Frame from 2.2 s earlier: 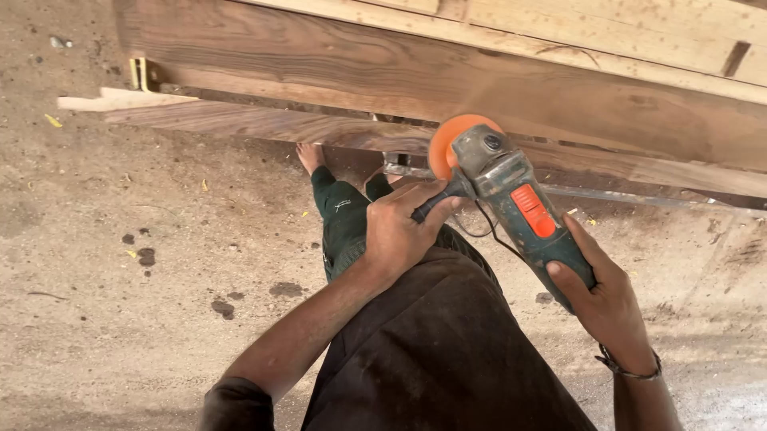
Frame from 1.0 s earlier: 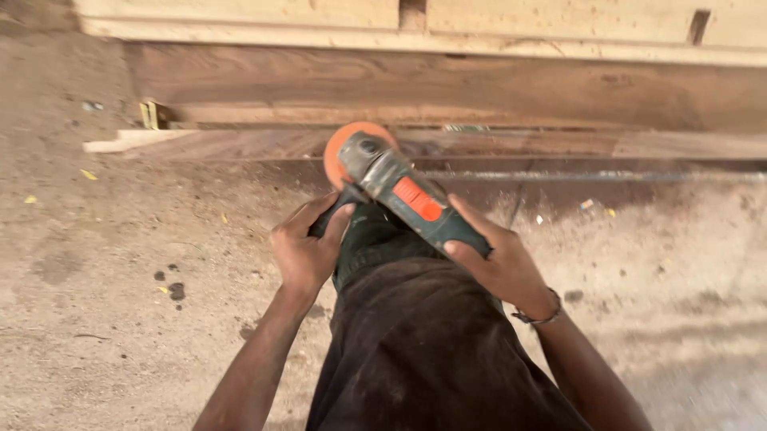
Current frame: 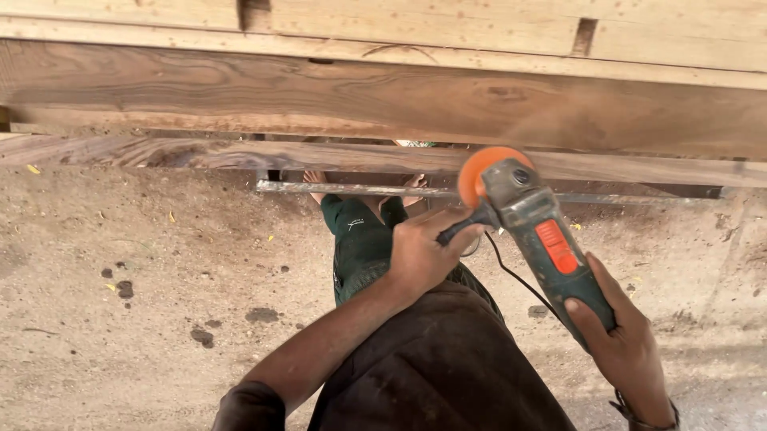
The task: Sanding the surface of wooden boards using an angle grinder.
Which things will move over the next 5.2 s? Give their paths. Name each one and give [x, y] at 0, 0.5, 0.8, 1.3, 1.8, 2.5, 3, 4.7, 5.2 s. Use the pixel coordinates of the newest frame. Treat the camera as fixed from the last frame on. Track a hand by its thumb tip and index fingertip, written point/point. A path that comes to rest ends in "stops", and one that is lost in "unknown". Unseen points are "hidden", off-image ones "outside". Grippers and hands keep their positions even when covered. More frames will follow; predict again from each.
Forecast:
angle grinder with orange disc: [539, 227] [520, 247] [328, 248] [428, 260] [543, 263] [650, 364] outside outside outside
left hand: [482, 229]/[471, 209] [465, 236]/[454, 217] [298, 257]/[290, 243] [398, 241]/[386, 224] [465, 249]/[453, 231] [594, 322]/[596, 310] [587, 420]/[633, 339] unknown
right hand: [571, 303]/[594, 262] [546, 303]/[562, 263] [395, 290]/[404, 238] [497, 300]/[517, 252] [553, 317]/[576, 272] [645, 346]/[600, 316] [540, 390]/[560, 357] outside outside

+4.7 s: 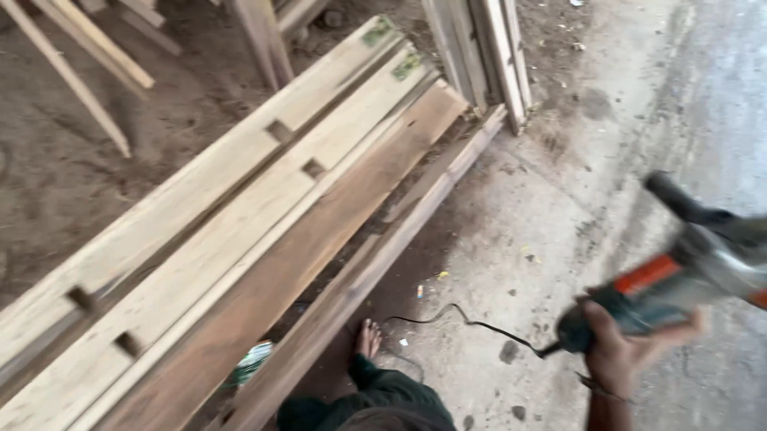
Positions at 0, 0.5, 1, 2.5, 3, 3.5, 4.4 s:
angle grinder with orange disc: [671, 278] [585, 134] [468, 25] [341, 109] stops
dark-grained wooden plank with mortise notches: [314, 333] [314, 333] [314, 333] [304, 300] [253, 358] [274, 361] [408, 220]
right hand: [604, 304]/[683, 297] [550, 189]/[601, 163] [484, 66]/[486, 35] [372, 246]/[344, 221] unknown

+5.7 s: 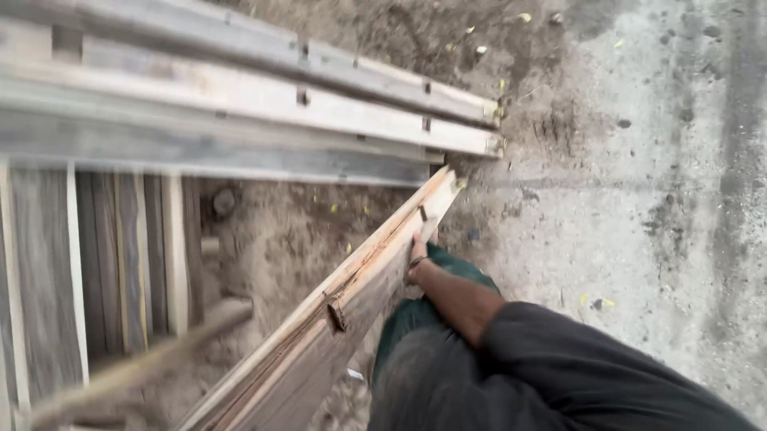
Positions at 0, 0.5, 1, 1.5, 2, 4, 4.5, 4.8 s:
dark-grained wooden plank with mortise notches: [330, 329] [364, 306] [336, 243] [373, 196] [319, 221] hidden hidden hidden
right hand: [422, 235]/[402, 243] [451, 240]/[425, 242] [428, 204]/[412, 209] [462, 222]/[446, 227] [415, 218]/[401, 234] [335, 293]/[339, 286] unknown

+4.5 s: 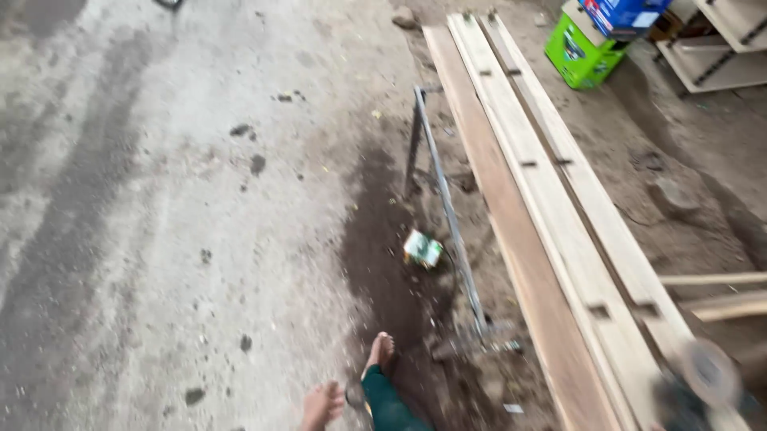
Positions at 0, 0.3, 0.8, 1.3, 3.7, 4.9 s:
angle grinder with orange disc: [695, 395] outside outside outside outside outside
long brown wooden board with a knot: [509, 221] [509, 221] [509, 221] [488, 311] [564, 332] [602, 288]
left hand: [335, 378]/[338, 382] [351, 347]/[356, 352] [403, 240]/[402, 255] [412, 237]/[425, 245] [494, 261]/[502, 270] [602, 418]/[581, 385]

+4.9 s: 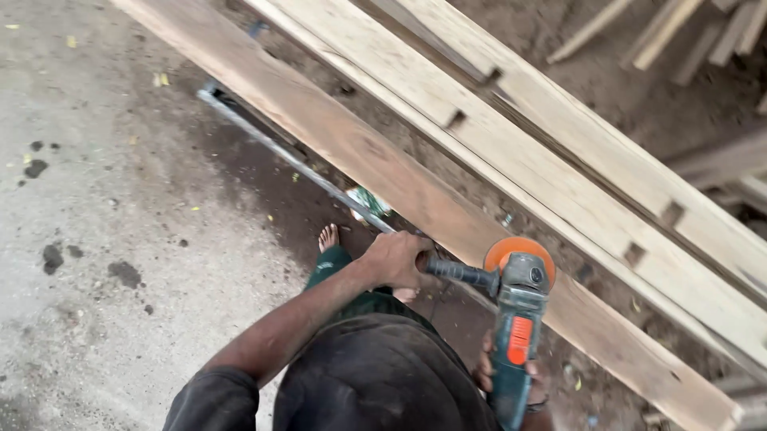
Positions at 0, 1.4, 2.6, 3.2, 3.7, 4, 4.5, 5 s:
angle grinder with orange disc: [518, 317] [335, 156] [376, 229] [370, 232] [402, 257] [415, 272] [454, 308] [314, 205]
left hand: [438, 287]/[423, 260] [296, 144]/[290, 152] [338, 219]/[325, 210] [332, 222]/[324, 215] [367, 248]/[358, 239] [383, 259]/[373, 251] [433, 283]/[424, 278] [274, 193]/[273, 188]
right hand: [532, 369]/[489, 344] [346, 182]/[358, 159] [392, 263]/[401, 237] [385, 263]/[396, 235] [416, 290]/[430, 266] [429, 308]/[445, 286] [459, 341]/[467, 318] [323, 235]/[345, 214]

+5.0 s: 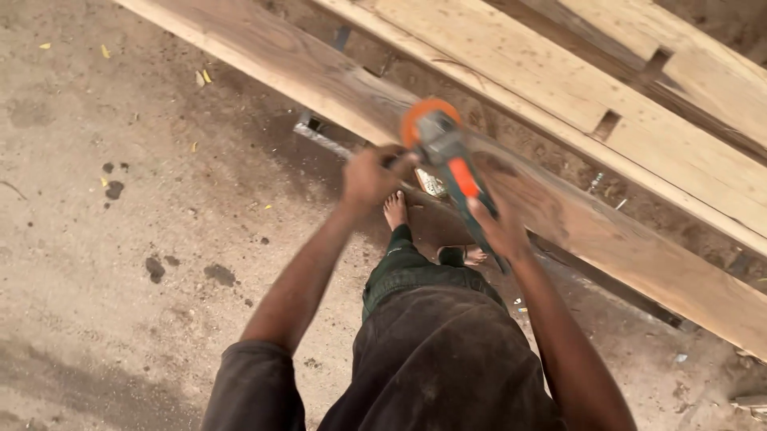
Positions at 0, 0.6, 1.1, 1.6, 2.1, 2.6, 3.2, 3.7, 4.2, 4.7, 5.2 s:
angle grinder with orange disc: [455, 168] [481, 223] [550, 270] [571, 277] [400, 191] [486, 248] [410, 197] [488, 235] [564, 278] [527, 266] [491, 263]
left hand: [415, 159]/[406, 151] [443, 218]/[432, 209] [514, 256]/[499, 241] [543, 260]/[528, 246] [360, 192]/[351, 185] [448, 245]/[436, 235] [367, 200]/[358, 195] [450, 228]/[434, 219] [528, 260]/[511, 244] [497, 256]/[482, 242] [454, 257]/[442, 245]
right hand: [473, 202]/[483, 173] [502, 261]/[514, 230] [566, 308]/[574, 278] [582, 315]/[582, 289] [427, 229]/[435, 193] [510, 290]/[522, 254] [439, 237]/[446, 199] [510, 276]/[520, 241] [576, 319]/[585, 287] [538, 306]/[550, 273] [514, 303]/[524, 268]

